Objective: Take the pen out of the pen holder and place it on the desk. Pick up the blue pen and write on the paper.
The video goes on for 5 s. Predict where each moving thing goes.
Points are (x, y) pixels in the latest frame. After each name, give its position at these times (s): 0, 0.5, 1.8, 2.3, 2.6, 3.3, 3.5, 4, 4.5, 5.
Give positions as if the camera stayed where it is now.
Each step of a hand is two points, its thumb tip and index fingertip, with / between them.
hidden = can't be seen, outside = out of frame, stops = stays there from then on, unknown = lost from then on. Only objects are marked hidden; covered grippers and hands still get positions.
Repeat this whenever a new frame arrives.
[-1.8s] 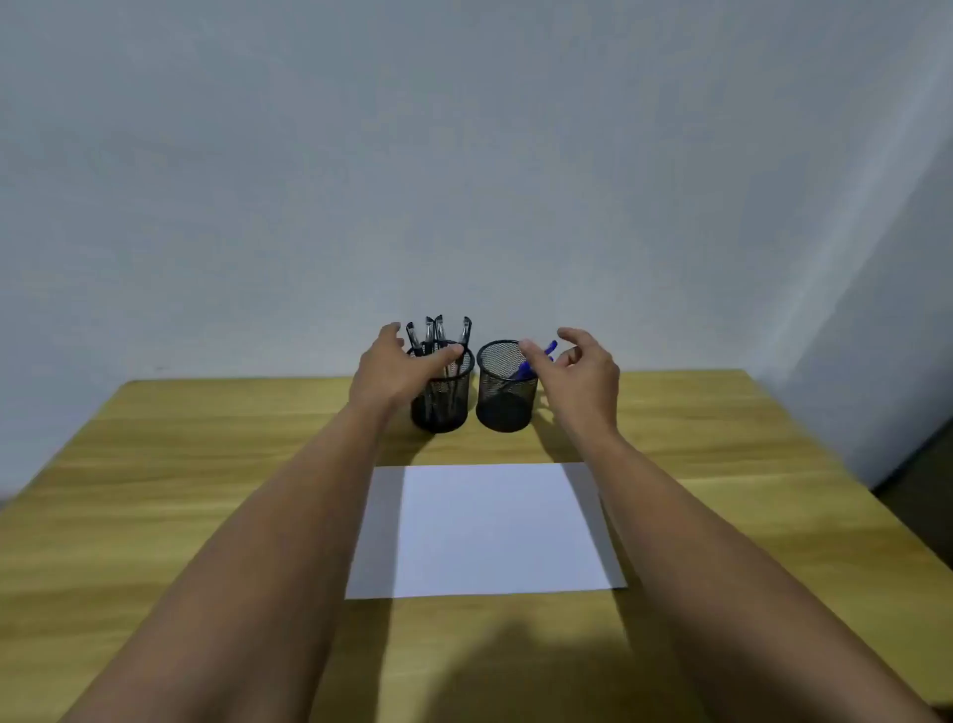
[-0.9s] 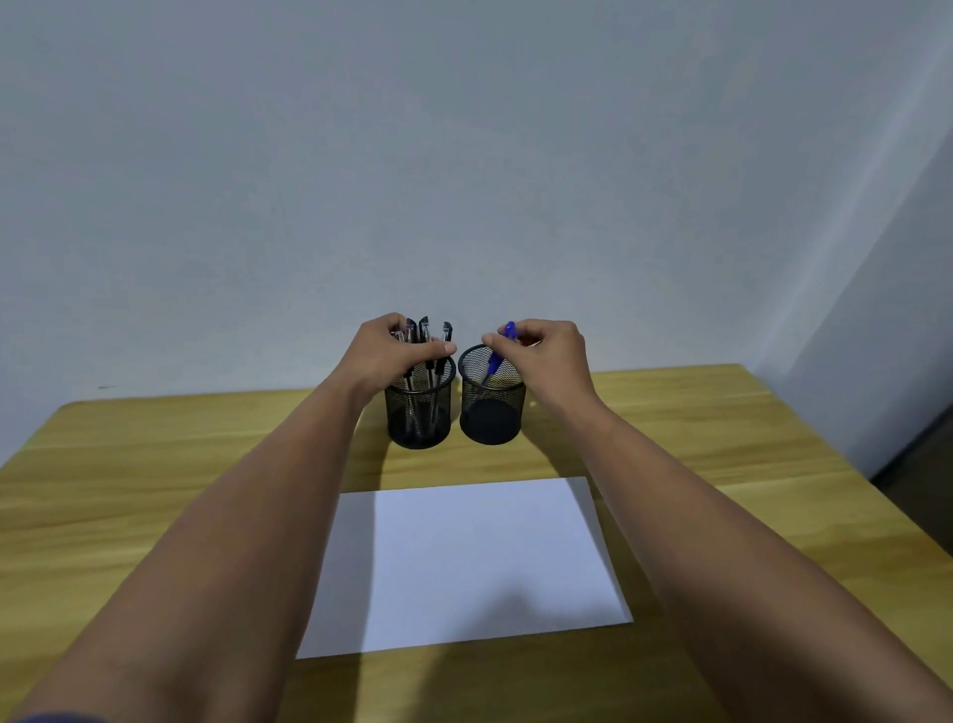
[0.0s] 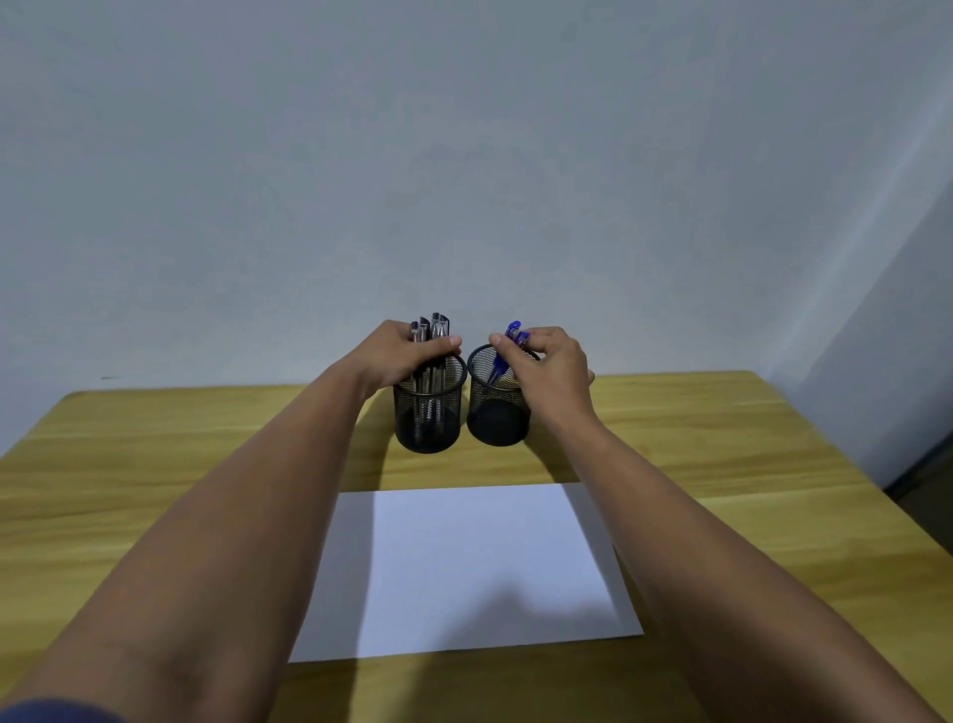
bunch of black pens: (429, 373) (426, 361) (125, 553) (125, 564) (115, 572) (16, 697) stops
blue pen: (500, 370) (501, 372) (269, 509) (248, 516) (240, 523) (308, 477) (343, 473) (452, 432) (642, 368) (510, 488)
blue pen: (496, 367) (495, 367) (254, 507) (218, 520) stops
blue pen cap: (521, 337) (522, 337) (260, 428) (250, 464) (249, 469) (252, 451) (281, 465) (401, 457) (278, 458) (300, 475)
blue pen cap: (514, 326) (515, 327) (254, 427) (238, 459) stops
left hand: (460, 338)/(453, 354) (441, 316)/(449, 346) (219, 449)/(215, 486) (222, 480)/(199, 479) (211, 477)/(187, 480) (259, 475)/(274, 444) (301, 475)/(306, 467) (412, 476)/(402, 497) (294, 475)/(276, 507) (274, 487)/(275, 486)
right hand: (495, 330)/(501, 346) (498, 329)/(501, 352) (230, 440)/(266, 470) (245, 468)/(278, 459) (237, 491)/(265, 474) (274, 470)/(283, 446) (339, 460)/(339, 460) (449, 399)/(431, 423) (623, 356)/(611, 366) (478, 466)/(473, 470)

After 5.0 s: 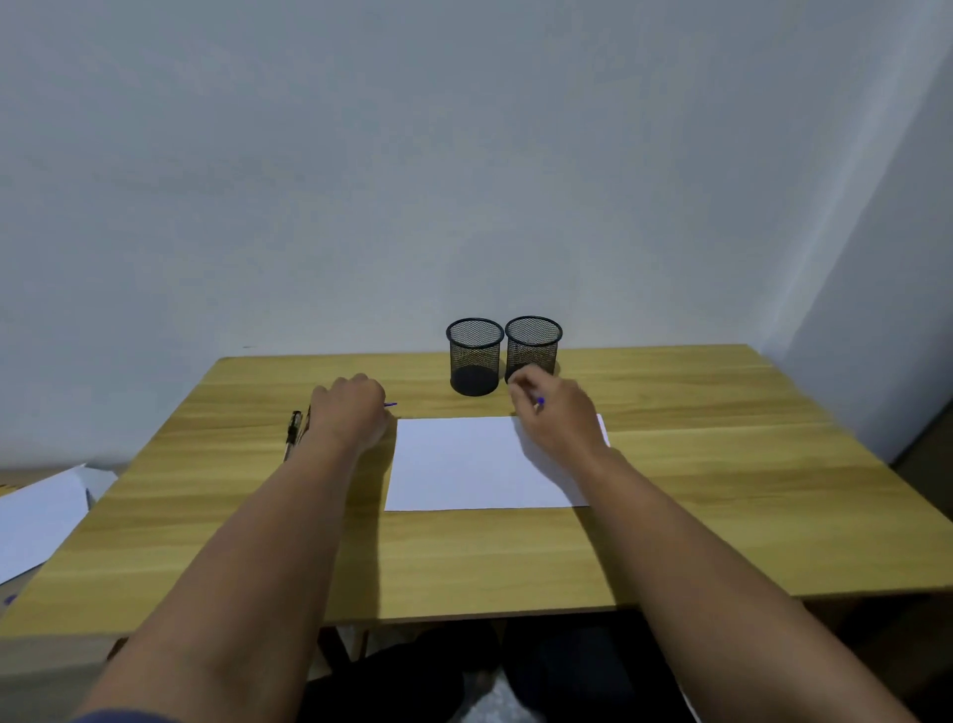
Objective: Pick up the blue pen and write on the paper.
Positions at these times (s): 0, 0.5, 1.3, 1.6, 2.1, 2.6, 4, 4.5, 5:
blue pen: (536, 400) (521, 433) (562, 426) (525, 386) (508, 401) (481, 404) stops
left hand: (373, 409)/(371, 411) (378, 424)/(376, 428) (460, 479)/(438, 431) (456, 476)/(438, 432) stops
right hand: (514, 388)/(511, 392) (506, 444)/(509, 421) (543, 441)/(546, 426) (518, 369)/(499, 367) (491, 388)/(475, 397) (448, 384)/(454, 416) (448, 407)/(464, 432) (448, 385)/(458, 417) (451, 410)/(465, 431)

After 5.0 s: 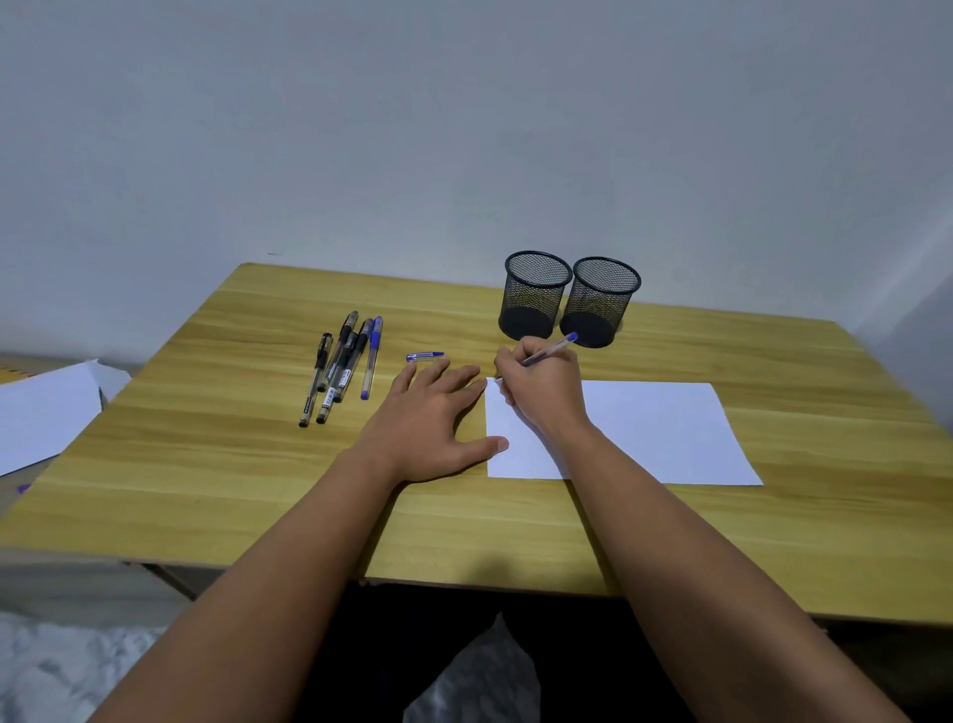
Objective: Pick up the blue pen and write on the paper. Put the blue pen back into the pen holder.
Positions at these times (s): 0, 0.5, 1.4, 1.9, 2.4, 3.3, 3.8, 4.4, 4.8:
blue pen: (538, 356) (536, 356) (539, 355) (560, 350) (589, 339) (553, 352) (535, 359) (553, 351) (574, 345)
blue pen cap: (424, 355) (424, 355) (424, 355) (424, 355) (424, 355) (471, 340) (486, 349) (512, 337) (544, 322)
left hand: (502, 438)/(486, 374) (503, 438)/(487, 374) (503, 438)/(486, 373) (502, 437)/(485, 375) (501, 437)/(488, 371) (463, 341)/(478, 340) (479, 344)/(497, 343) (511, 334)/(515, 328) (544, 319)/(546, 320)
right hand: (501, 356)/(517, 381) (504, 355)/(516, 381) (514, 355)/(528, 379) (528, 351)/(545, 373) (544, 295)/(559, 340) (561, 360)/(555, 351) (552, 367)/(543, 359) (562, 360)/(559, 355) (579, 362)/(582, 354)

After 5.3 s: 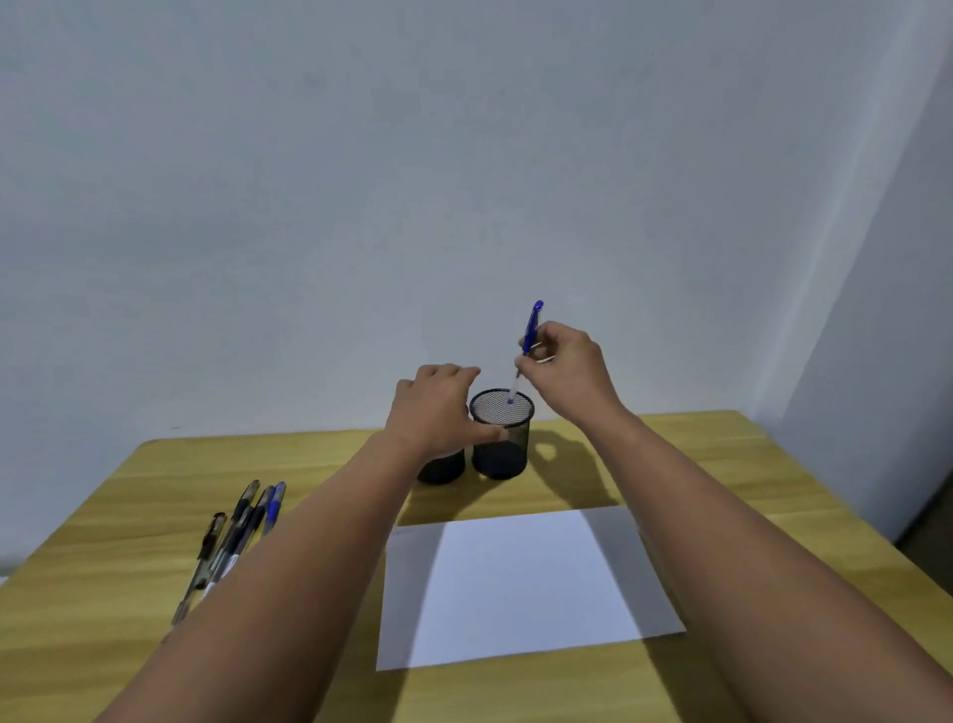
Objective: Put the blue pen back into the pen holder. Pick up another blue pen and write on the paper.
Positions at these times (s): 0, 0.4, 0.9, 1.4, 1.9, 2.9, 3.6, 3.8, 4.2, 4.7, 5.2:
blue pen: (524, 352) (503, 394) (503, 409) (511, 419) stops
blue pen: (271, 516) (271, 516) (271, 516) (271, 516) (269, 532) (334, 427) (455, 428) (579, 380) (542, 434) (461, 506) (471, 513)
blue pen cap: (536, 313) (507, 363) (508, 381) (529, 389) stops
blue pen cap: (278, 492) (278, 492) (278, 492) (276, 491) (274, 490) (275, 411) (415, 466) (362, 519) (328, 516) (317, 527) (317, 527)
left hand: (507, 432)/(475, 368) (517, 436)/(487, 404) (499, 413)/(461, 376) (270, 468)/(267, 447) (242, 519)/(243, 502) (289, 468)/(281, 421) (415, 464)/(411, 494) (358, 519)/(347, 546) (328, 518)/(326, 510) (398, 584)/(389, 528) (399, 595)/(393, 543)
right hand: (523, 360)/(523, 351) (504, 392)/(504, 386) (507, 357)/(516, 333) (324, 463)/(322, 468) (252, 540)/(279, 524) (351, 440)/(355, 447) (440, 423)/(429, 443) (563, 379)/(545, 387) (511, 423)/(511, 445) (410, 490)/(435, 533) (435, 512)/(447, 541)

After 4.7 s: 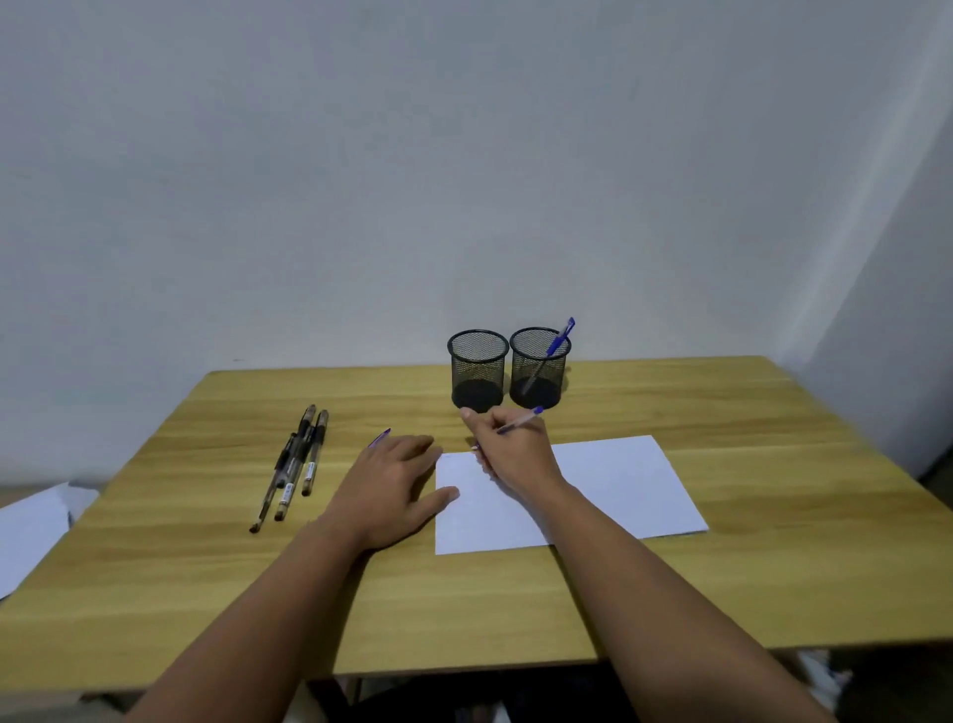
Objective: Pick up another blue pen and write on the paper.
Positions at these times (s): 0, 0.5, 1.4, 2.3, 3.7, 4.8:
blue pen: (506, 428) (513, 436) (508, 433) (512, 427) (513, 426) (556, 418)
right hand: (462, 410)/(483, 449) (480, 434)/(491, 460) (479, 431)/(486, 457) (482, 426)/(488, 451) (491, 428)/(492, 454) (517, 396)/(521, 428)

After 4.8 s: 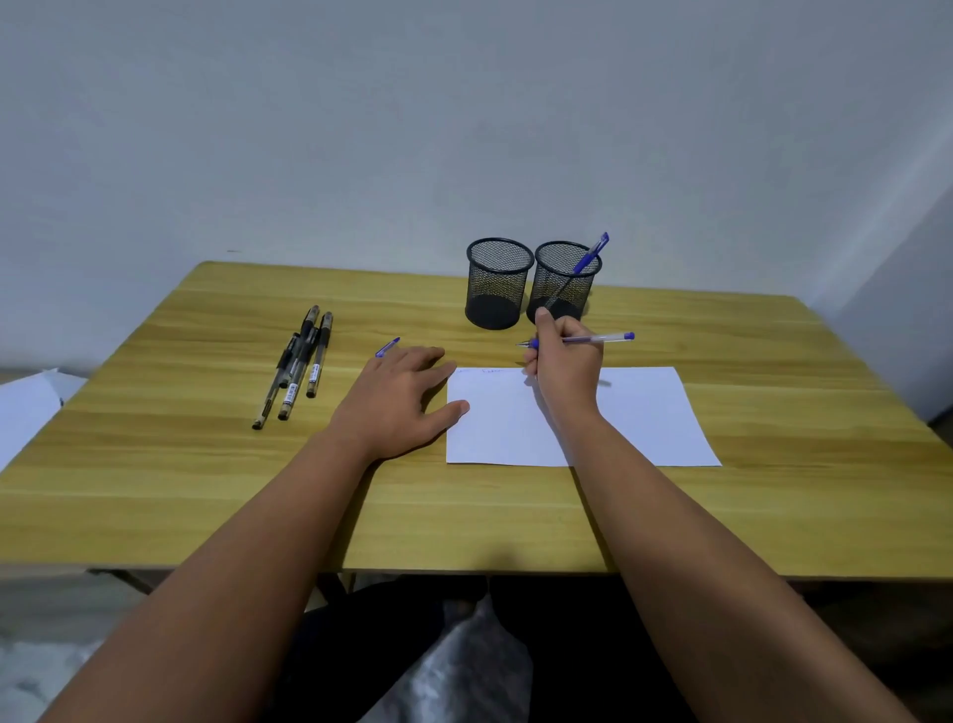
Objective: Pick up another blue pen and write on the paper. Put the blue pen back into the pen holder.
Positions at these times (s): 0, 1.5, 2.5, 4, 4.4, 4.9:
blue pen: (578, 340) (510, 293) (507, 300) (597, 208) (580, 232) (563, 267)
blue pen cap: (387, 347) (419, 287) (458, 292) (567, 164) (597, 181) (564, 227)
left hand: (461, 403)/(452, 365) (413, 296)/(420, 284) (450, 289)/(466, 282) (535, 228)/(524, 213) (582, 289)/(552, 241) (584, 287)/(558, 255)
right hand: (540, 313)/(542, 347) (509, 296)/(505, 289) (506, 310)/(505, 300) (592, 220)/(596, 213) (580, 238)/(587, 225) (600, 240)/(597, 222)

